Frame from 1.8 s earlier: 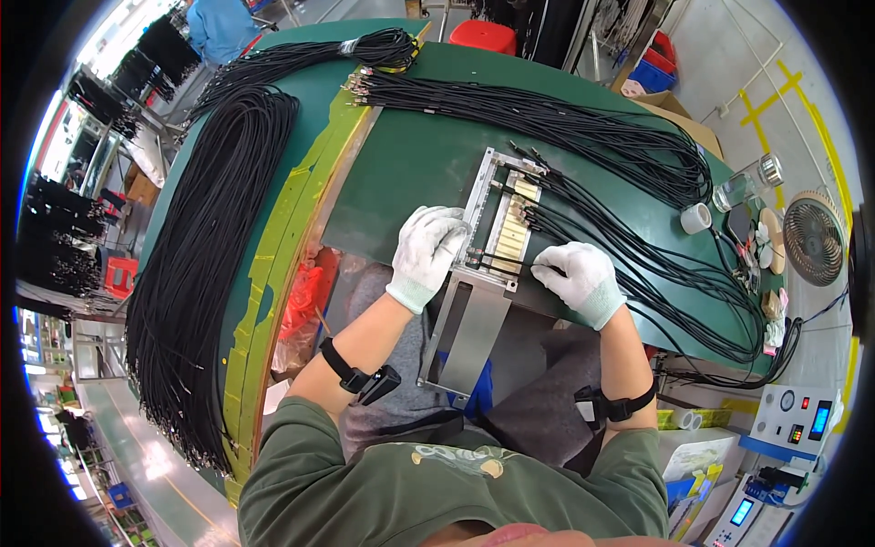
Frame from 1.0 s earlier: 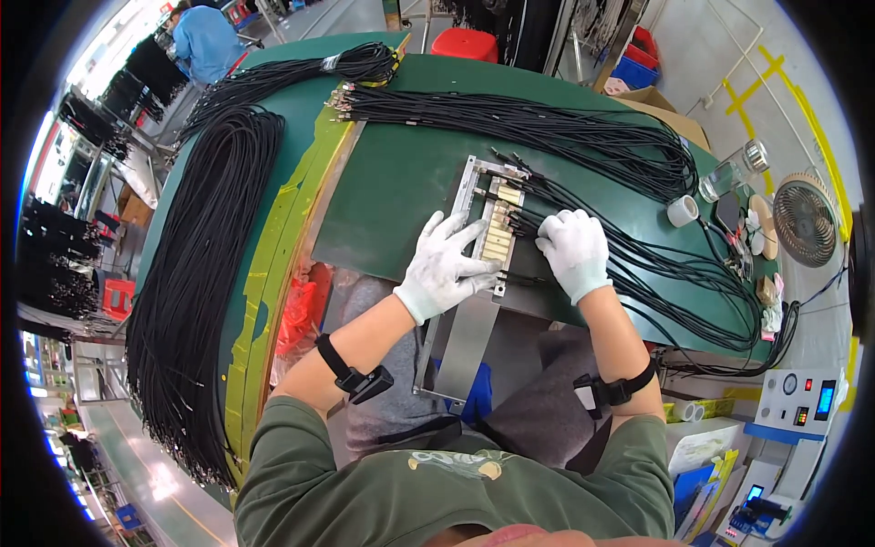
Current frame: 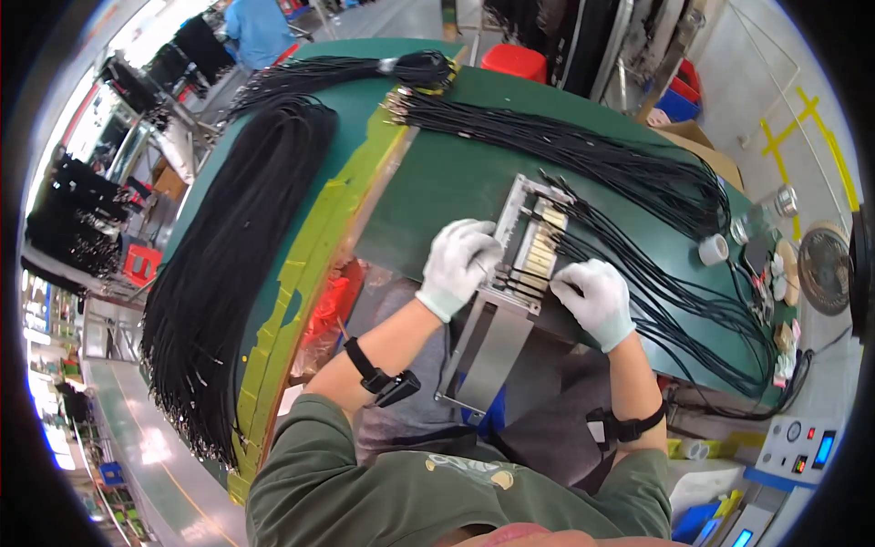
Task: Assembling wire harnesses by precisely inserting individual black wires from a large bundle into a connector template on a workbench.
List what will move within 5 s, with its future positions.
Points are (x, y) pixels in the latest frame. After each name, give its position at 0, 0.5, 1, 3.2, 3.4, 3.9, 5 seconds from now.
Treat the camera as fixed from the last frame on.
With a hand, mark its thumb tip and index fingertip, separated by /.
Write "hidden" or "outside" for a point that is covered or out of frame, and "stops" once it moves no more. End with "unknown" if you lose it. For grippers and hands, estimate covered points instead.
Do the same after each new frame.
black cable with metal plug: hidden hidden (575, 251) (537, 277) stops
left hand: (495, 257)/(494, 248) (512, 264)/(514, 252) (526, 288)/(528, 271) (518, 265)/(508, 259) (522, 280)/(512, 271) (516, 273)/(509, 269) (515, 247)/(518, 236)
right hand: (555, 288)/(561, 287) (550, 291)/(557, 287) (578, 262)/(585, 255) (557, 275)/(564, 267) (528, 289)/(536, 277) (535, 286)/(540, 277) (562, 266)/(563, 261)

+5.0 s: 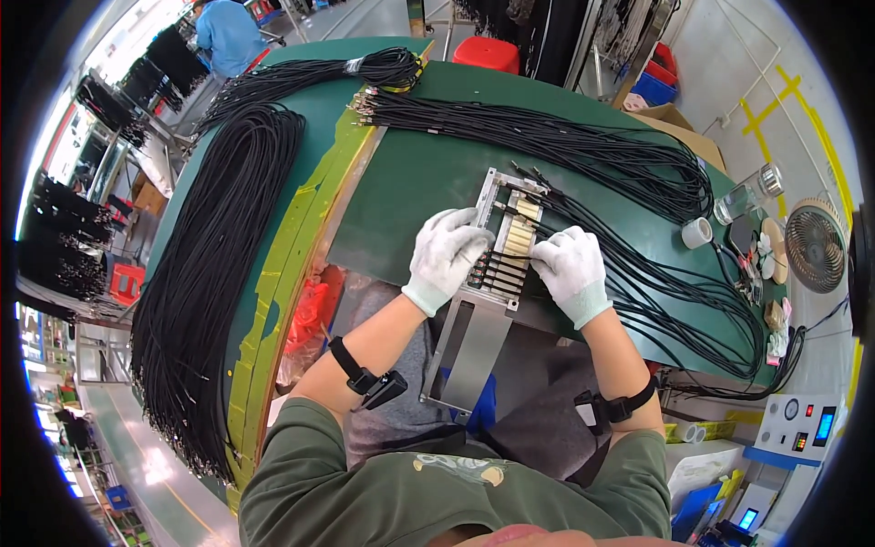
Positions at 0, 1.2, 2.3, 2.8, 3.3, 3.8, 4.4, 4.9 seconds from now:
black cable with metal plug: hidden (521, 243) (542, 234) (513, 247) (530, 237) (531, 239) (517, 244) (517, 244)
black cable with metal plug: hidden hidden hidden hidden hidden hidden (561, 214) (521, 267)
left hand: (485, 245)/(487, 234) (474, 235)/(470, 228) (494, 241)/(488, 232) (488, 252)/(487, 247) (473, 232)/(474, 230) (478, 226)/(479, 215) (507, 258)/(511, 242) (494, 276)/(481, 268)
right hand: (536, 262)/(537, 257) (535, 255)/(538, 249) (552, 242)/(559, 236) (509, 260)/(518, 249) (538, 250)/(543, 247) (545, 245)/(547, 241) (566, 225)/(570, 220) (511, 280)/(519, 267)

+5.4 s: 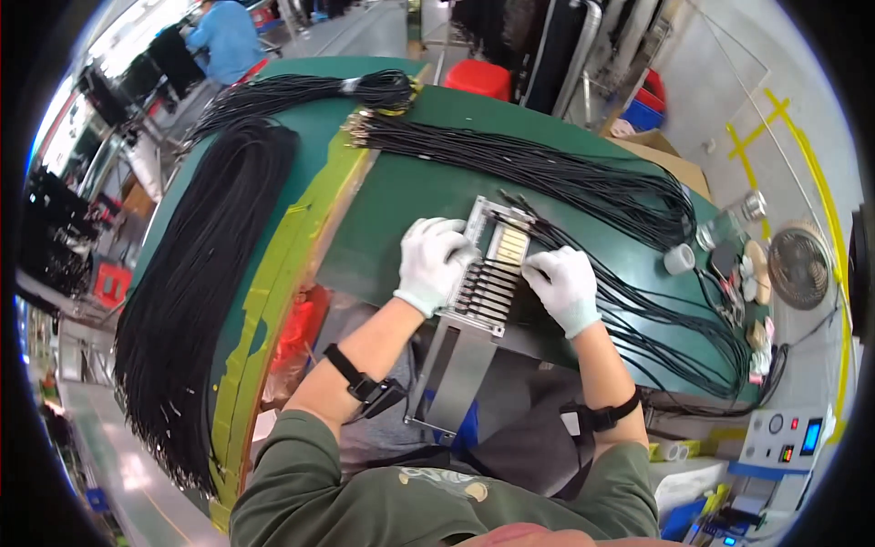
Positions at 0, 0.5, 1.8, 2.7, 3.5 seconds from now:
left hand: (471, 253)/(462, 246) (493, 256)/(493, 243) (490, 344)/(494, 331) (614, 349)/(613, 326) (570, 324)/(582, 304)
right hand: (522, 272)/(526, 269) (532, 266)/(536, 265) (556, 403)/(549, 387) (640, 529)/(629, 523) outside

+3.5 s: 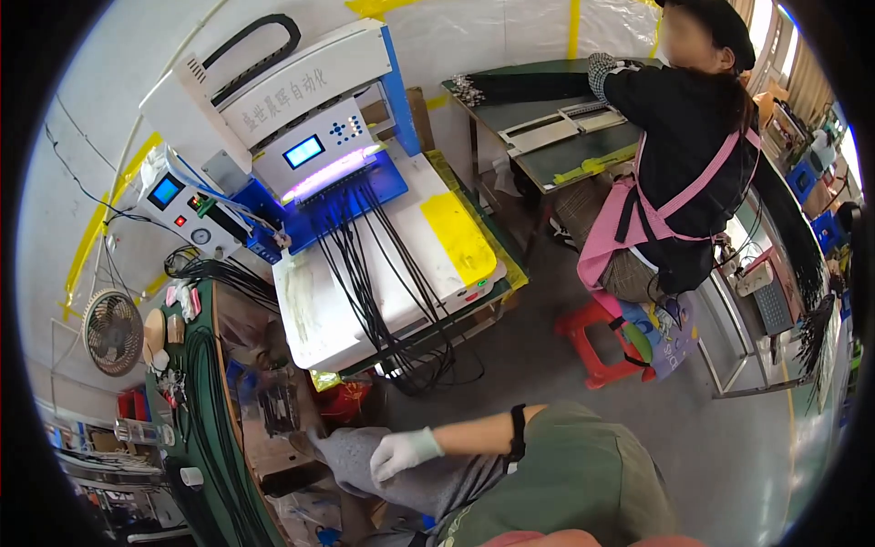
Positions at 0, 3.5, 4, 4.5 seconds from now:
right hand: (375, 468)/(377, 475) (482, 226)/(488, 225) (482, 231)/(487, 229) (487, 243)/(488, 240)

